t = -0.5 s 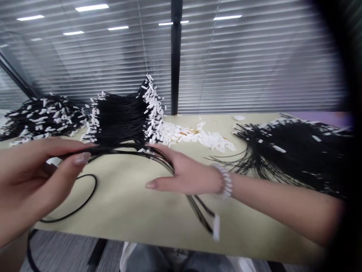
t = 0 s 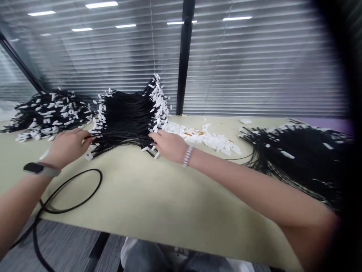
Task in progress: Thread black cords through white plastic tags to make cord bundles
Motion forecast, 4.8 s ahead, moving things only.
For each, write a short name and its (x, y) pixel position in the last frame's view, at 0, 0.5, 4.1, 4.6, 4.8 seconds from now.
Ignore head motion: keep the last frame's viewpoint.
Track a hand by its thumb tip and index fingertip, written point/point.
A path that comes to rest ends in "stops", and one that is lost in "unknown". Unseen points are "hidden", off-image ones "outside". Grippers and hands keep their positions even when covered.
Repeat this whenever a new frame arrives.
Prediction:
left hand: (94, 141)/(91, 137) (111, 149)/(102, 128) unknown
right hand: (155, 145)/(152, 138) (143, 144)/(136, 131) unknown

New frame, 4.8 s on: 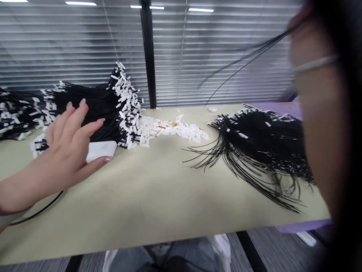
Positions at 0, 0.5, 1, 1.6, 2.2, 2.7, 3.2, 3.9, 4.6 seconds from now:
black cord bundle with white tag: hidden (168, 162) (196, 167) (194, 174) (183, 182) (180, 187) (184, 181) (176, 190) (182, 194)
small white plastic tag: hidden hidden hidden hidden (166, 168) (167, 178) (165, 184) (166, 179) (159, 169)
left hand: (109, 153)/(105, 122) (164, 165)/(164, 168) (158, 165)/(160, 168) (159, 186)/(167, 170) (173, 182)/(171, 181) (170, 181)/(167, 184) (169, 185)/(166, 186) (171, 186)/(164, 187) (163, 174)/(159, 182)

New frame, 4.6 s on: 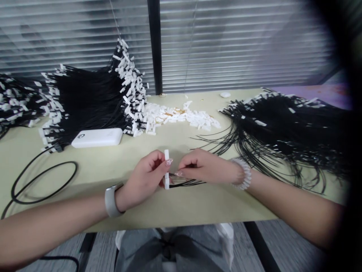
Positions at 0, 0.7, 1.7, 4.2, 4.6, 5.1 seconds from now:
black cord bundle with white tag: (191, 182) (188, 175) (200, 186) hidden hidden hidden
right hand: (178, 173)/(183, 178) (179, 163)/(194, 174) (179, 162)/(189, 177) unknown

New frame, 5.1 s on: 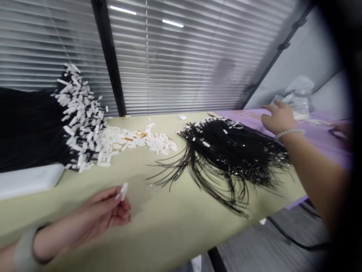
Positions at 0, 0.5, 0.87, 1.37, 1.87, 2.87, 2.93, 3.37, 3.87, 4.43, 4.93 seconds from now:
small white plastic tag: hidden (122, 201) (121, 197) (123, 194) (113, 187) (113, 185) (111, 185) (109, 185) (111, 189) (109, 191) (112, 186)
black cord bundle with white tag: hidden hidden (186, 126) (223, 94) (200, 120) (131, 200) (131, 199) (137, 200) (157, 204) (132, 209) (148, 209)
right hand: (260, 112)/(259, 106) (184, 134)/(190, 131) (183, 128)/(186, 126) (226, 77)/(227, 78) unknown

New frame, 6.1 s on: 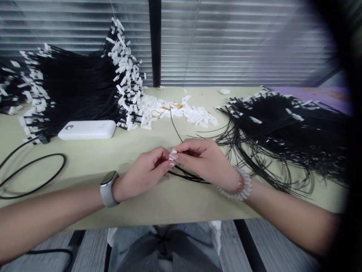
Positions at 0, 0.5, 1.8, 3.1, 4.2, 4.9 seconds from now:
small white plastic tag: (173, 153) (168, 149) (165, 146) (171, 156) (158, 143) (167, 150)
black cord bundle with white tag: (195, 177) (207, 177) (197, 178) (198, 185) (204, 172) (189, 174)
left hand: (174, 161)/(171, 165) (171, 155)/(166, 161) (168, 152)/(167, 159) (176, 163)/(173, 171) (166, 147)/(166, 153) (174, 157)/(172, 165)
right hand: (174, 157)/(171, 155) (274, 88)/(288, 78) (193, 150)/(189, 153) (186, 154)/(183, 155) (204, 130)/(212, 130) (177, 165)/(182, 175)

